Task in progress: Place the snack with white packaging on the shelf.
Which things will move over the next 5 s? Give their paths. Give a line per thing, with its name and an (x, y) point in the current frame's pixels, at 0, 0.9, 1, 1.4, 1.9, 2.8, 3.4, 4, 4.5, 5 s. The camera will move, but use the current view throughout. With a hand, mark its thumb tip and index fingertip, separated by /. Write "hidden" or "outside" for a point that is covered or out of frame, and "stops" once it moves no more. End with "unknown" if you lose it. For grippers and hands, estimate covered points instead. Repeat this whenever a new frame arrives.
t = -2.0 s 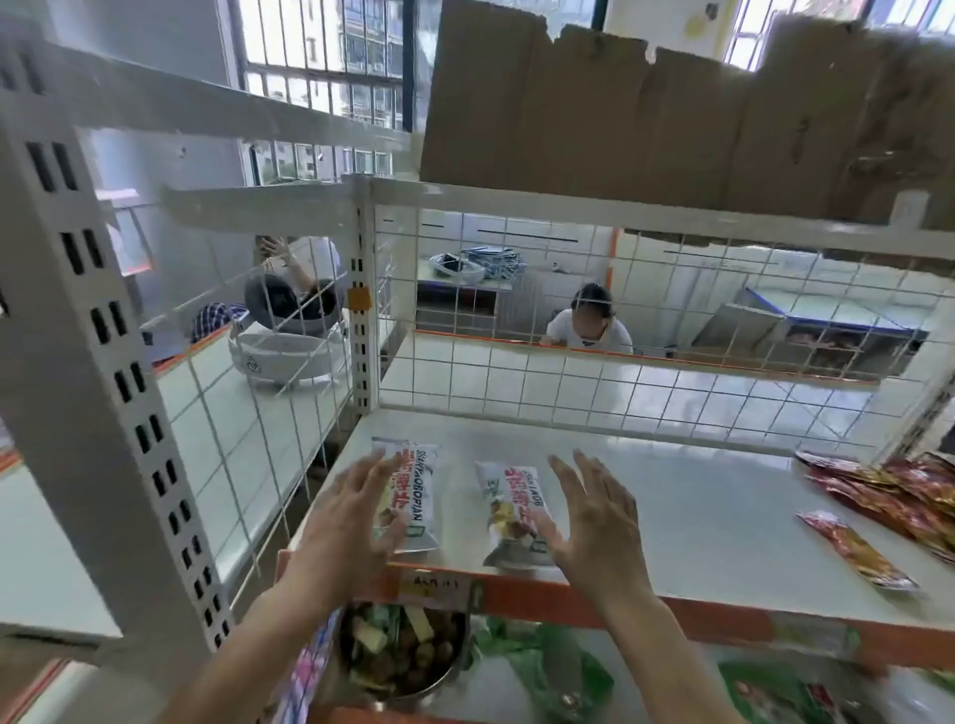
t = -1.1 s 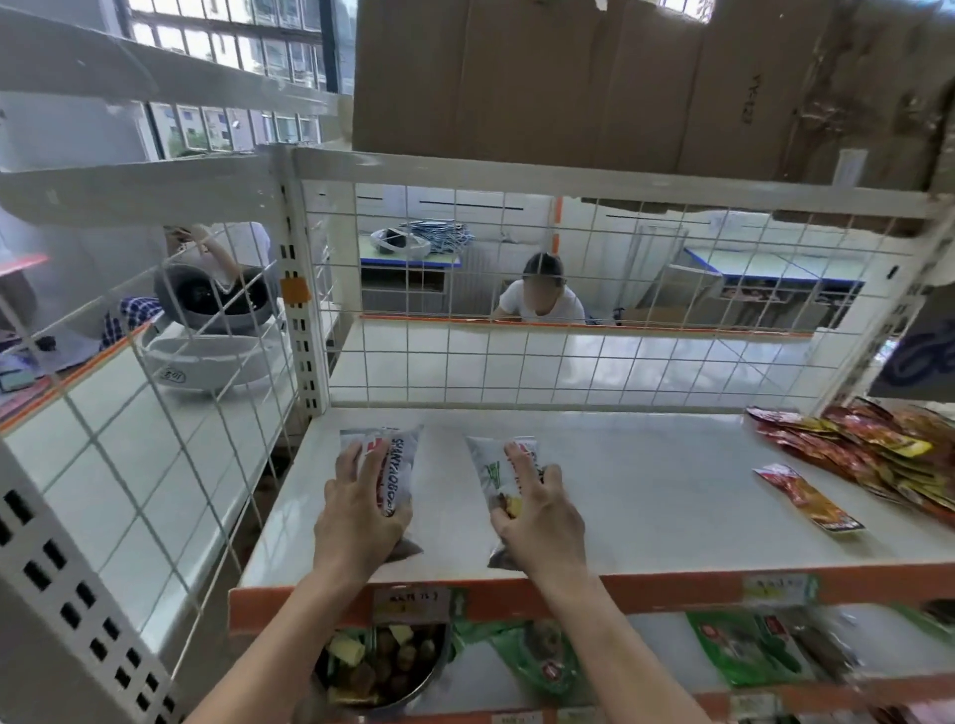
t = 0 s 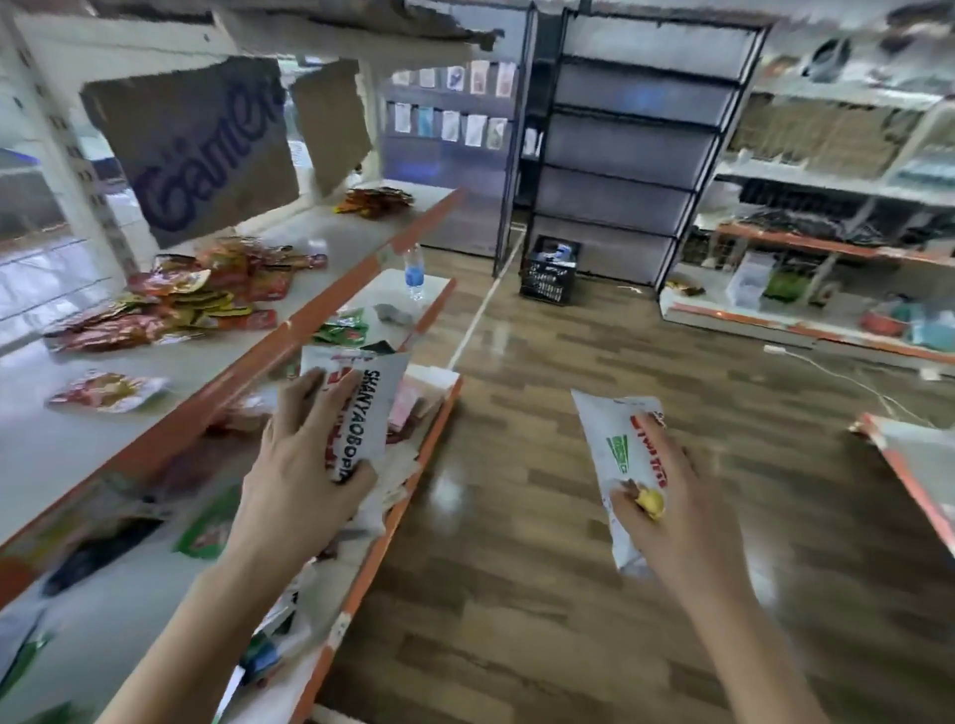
white yam chip bag: (355, 425) (581, 338) (597, 325) (658, 286) (752, 258) (910, 247) outside outside outside outside
white yam chip bag: (627, 470) (765, 446) (772, 421) (813, 358) (882, 327) outside outside outside outside outside
left hand: (366, 459)/(351, 365) (580, 353)/(597, 298) (595, 339)/(613, 286) (653, 301)/(676, 254) (746, 272)/(774, 233) (903, 261)/(936, 228) outside outside outside outside
right hand: (616, 489)/(637, 413) (741, 438)/(807, 405) (749, 415)/(815, 384) (793, 349)/(854, 321) (856, 317)/(925, 294) outside outside outside outside outside

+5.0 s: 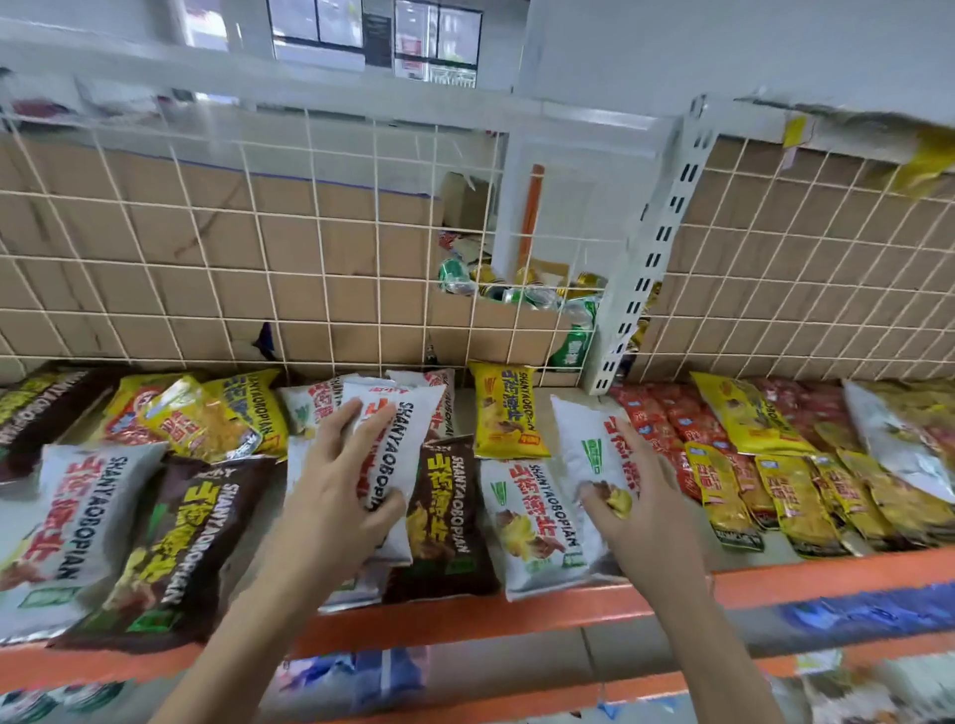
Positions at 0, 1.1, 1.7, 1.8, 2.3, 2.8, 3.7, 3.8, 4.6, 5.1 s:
white yam chip bag: (388, 463) (496, 413) (616, 458) (622, 469) (605, 510) (614, 490) stops
white yam chip bag: (601, 470) (571, 415) (572, 404) stops
brown yam chip bag: (443, 515) (443, 515) (443, 515) (443, 515) (443, 515) (460, 498) (454, 488) (455, 482) (290, 499) (123, 649)
yellow yam chip bag: (507, 409) (507, 409) (507, 409) (507, 409) (507, 409) (507, 409) (502, 400) (501, 398) (504, 438) (478, 527)
left hand: (398, 486)/(396, 402) (514, 429)/(505, 356) (618, 446)/(616, 404) (598, 454)/(588, 410) (528, 488)/(493, 453) (473, 497)/(440, 447) (465, 489)/(418, 423) (466, 484)/(418, 417) (319, 493)/(281, 404) (188, 608)/(128, 499)
right hand: (583, 483)/(615, 415) (580, 389)/(576, 373) (614, 434)/(615, 412) (629, 439)/(631, 424) (610, 476)/(622, 446) (598, 438)/(592, 400) (482, 413)/(509, 363) (485, 407)/(513, 360) (489, 447)/(514, 375) (463, 548)/(486, 453)

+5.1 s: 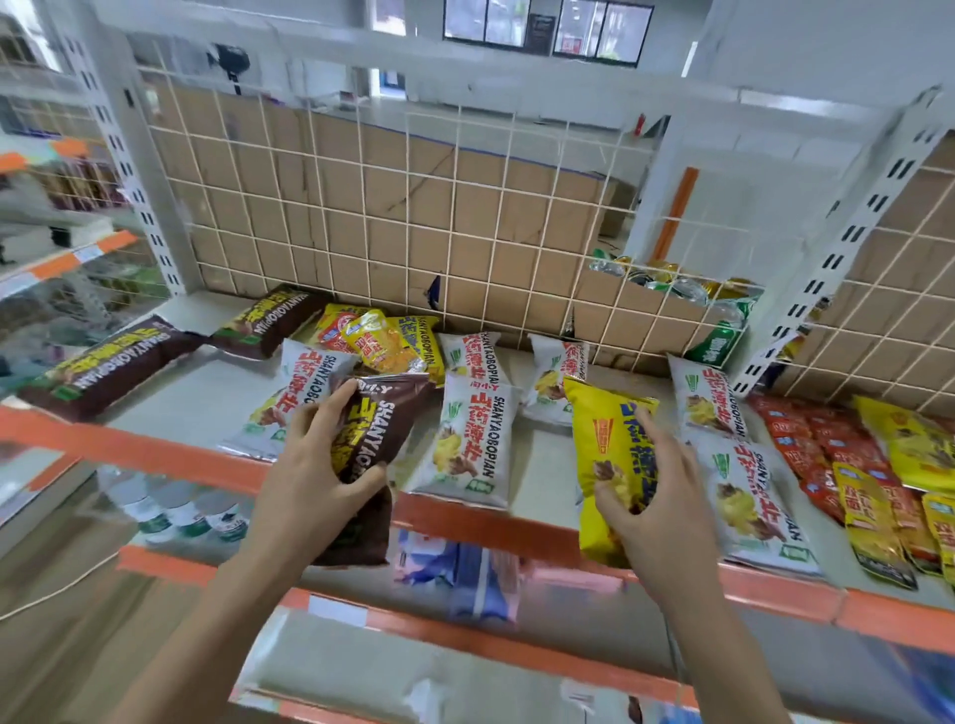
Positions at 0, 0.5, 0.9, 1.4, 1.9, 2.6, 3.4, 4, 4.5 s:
brown yam chip bag: (366, 460) (136, 602) (19, 487) (116, 373) (184, 369) (157, 387) stops
yellow yam chip bag: (612, 466) (516, 546) (377, 463) (337, 413) (355, 380) (389, 386) (308, 364) (280, 399) (291, 404)
white yam chip bag: (291, 396) (291, 396) (291, 396) (291, 396) (291, 396) (307, 403) (193, 340) (185, 337) (193, 346)
left hand: (382, 464)/(359, 374) (198, 571)/(141, 466) (107, 483)/(57, 387) (178, 392)/(169, 324) (231, 369)/(219, 329) (323, 411)/(300, 345) (213, 341)/(184, 273) (206, 335)/(191, 269) (214, 346)/(203, 277)
right hand: (596, 479)/(632, 402) (497, 554)/(530, 460) (367, 476)/(390, 390) (323, 423)/(361, 354) (341, 386)/(376, 323) (375, 396)/(405, 330) (292, 368)/(324, 309) (240, 389)/(296, 354) (346, 397)/(391, 373)

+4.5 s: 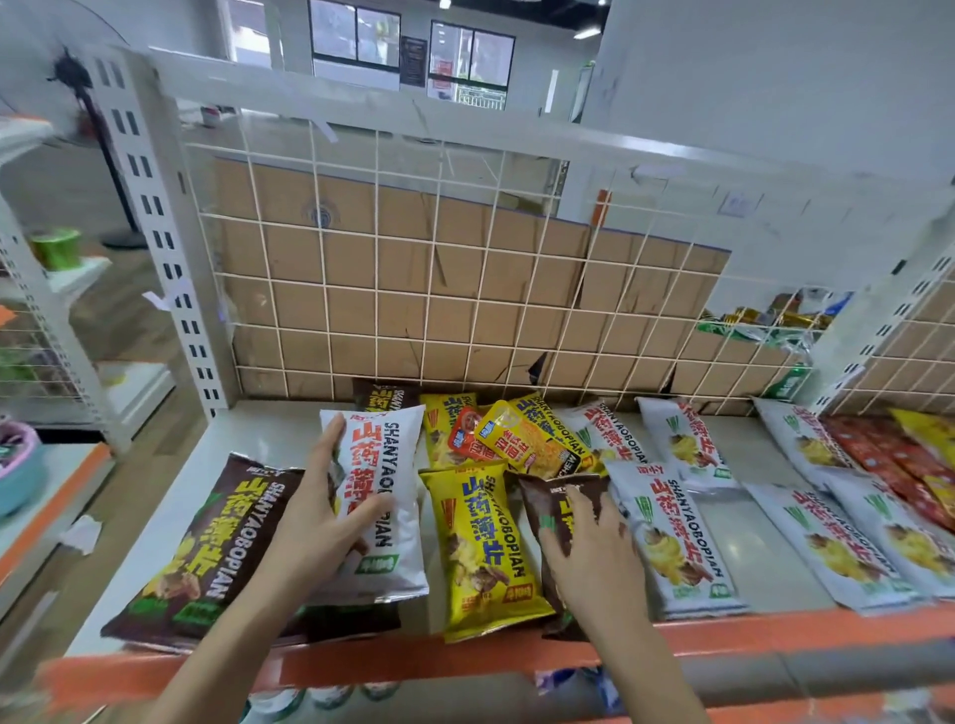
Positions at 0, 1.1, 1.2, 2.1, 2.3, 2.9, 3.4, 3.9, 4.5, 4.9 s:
white yam chip bag: (370, 505) (258, 502) (209, 507) (115, 509) (132, 507) (288, 503) (457, 495) (697, 521) (749, 537) (771, 534)
brown yam chip bag: (567, 537) (513, 457) (465, 436) (293, 422) (284, 427) (288, 420) stops
left hand: (390, 497)/(348, 410) (272, 487)/(219, 407) (229, 487)/(169, 412) (131, 491)/(65, 417) (146, 488)/(86, 414) (303, 489)/(275, 410) (469, 482)/(446, 408) (702, 502)/(673, 437) (763, 525)/(742, 484) (817, 540)/(773, 487)
right hand: (541, 520)/(569, 478) (497, 460)/(518, 385) (451, 442)/(466, 369) (254, 409)/(302, 389) (273, 398)/(302, 369) (541, 500)/(569, 460) (763, 585)/(790, 539) (860, 535)/(865, 496) (862, 530)/(861, 485) (843, 524)/(838, 478)

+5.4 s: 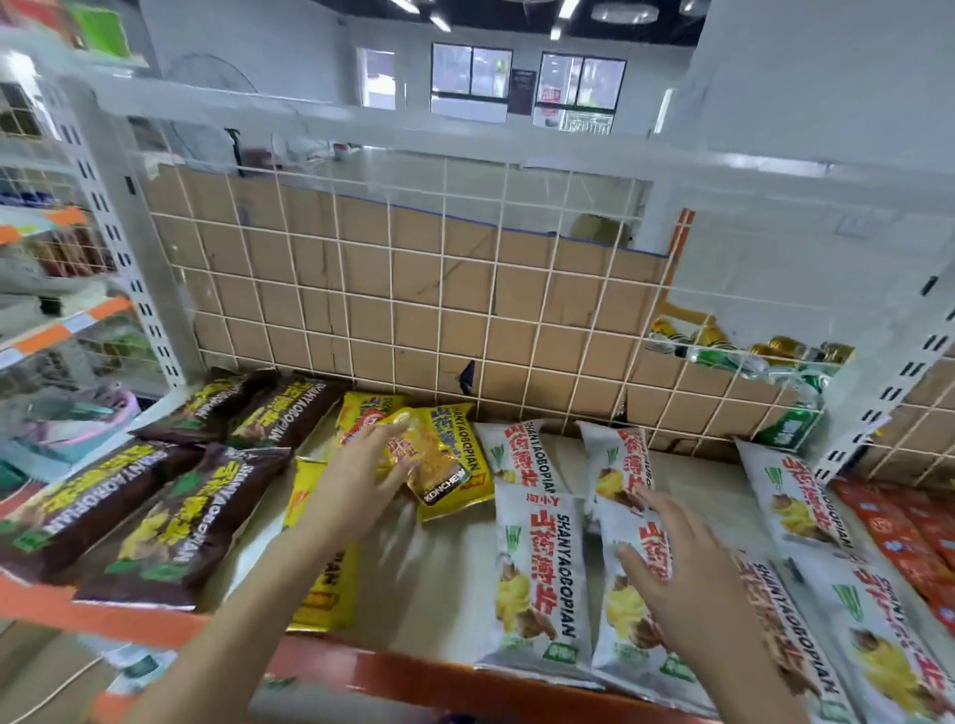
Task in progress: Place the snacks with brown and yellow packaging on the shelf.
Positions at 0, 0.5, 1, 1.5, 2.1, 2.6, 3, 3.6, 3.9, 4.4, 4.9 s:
small yellow Konchew packet: (425, 455) (434, 464) (402, 425) (285, 448) (278, 450) (377, 478) (527, 564) outside outside outside outside
small red Konchew packet: (368, 435) (368, 435) (368, 435) (386, 448) (410, 416) (606, 556) outside hidden outside outside outside
left hand: (409, 463)/(406, 428) (426, 456)/(398, 399) (399, 407)/(385, 391) (271, 411)/(274, 404) (258, 412)/(253, 404) (369, 434)/(371, 424) (552, 512)/(543, 491) outside outside outside outside
right hand: (615, 530)/(629, 477) (535, 491)/(553, 435) (511, 489)/(532, 440) (404, 442)/(411, 411) (398, 415)/(414, 393) (605, 533)/(611, 535) outside unknown

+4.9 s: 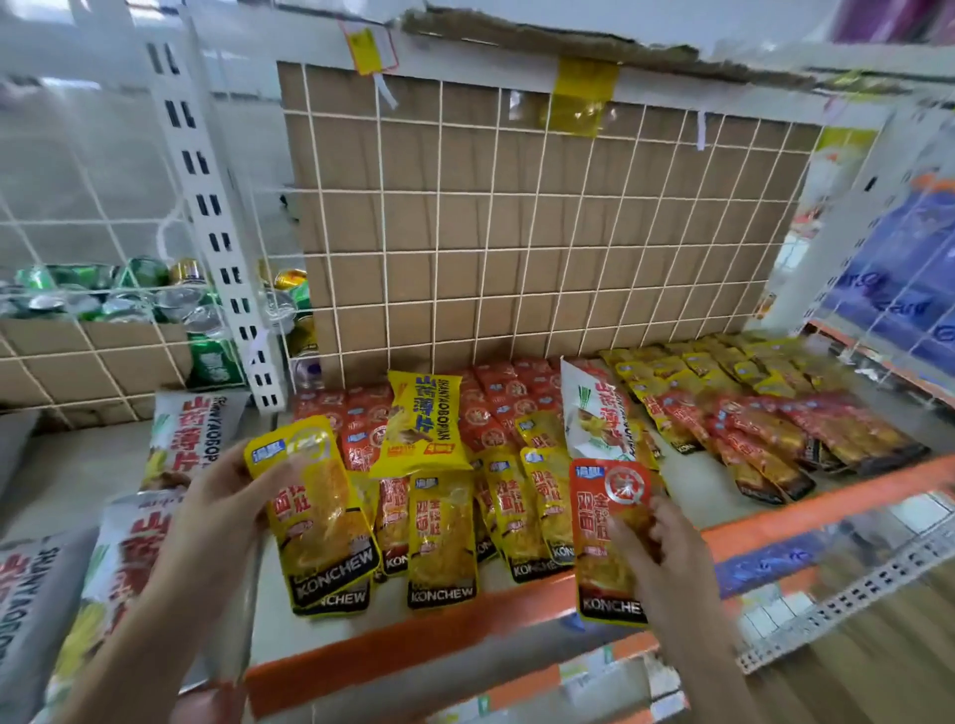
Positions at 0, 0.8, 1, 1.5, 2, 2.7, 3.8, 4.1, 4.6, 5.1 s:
small yellow Konchew packet: (312, 506) (128, 625) (109, 626) (170, 594) (400, 543) (705, 500) (711, 465) (726, 462) stops
small red Konchew packet: (613, 540) (371, 552) (376, 550) (394, 546) stops
left hand: (312, 459)/(309, 442) (101, 564)/(116, 532) (87, 577)/(126, 523) (170, 523)/(176, 489) (416, 501)/(380, 457) (700, 451)/(684, 438) (699, 419)/(681, 399) (711, 433)/(694, 413) (522, 437)/(505, 414) (433, 402)/(403, 373)
right hand: (604, 517)/(617, 529) (350, 532)/(373, 501) (359, 529)/(387, 481) (393, 519)/(415, 511) (647, 501)/(644, 458) (939, 511)/(910, 468) (850, 404)/(836, 377) (838, 414)/(806, 388) (711, 411)/(695, 377) (600, 398)/(598, 371)

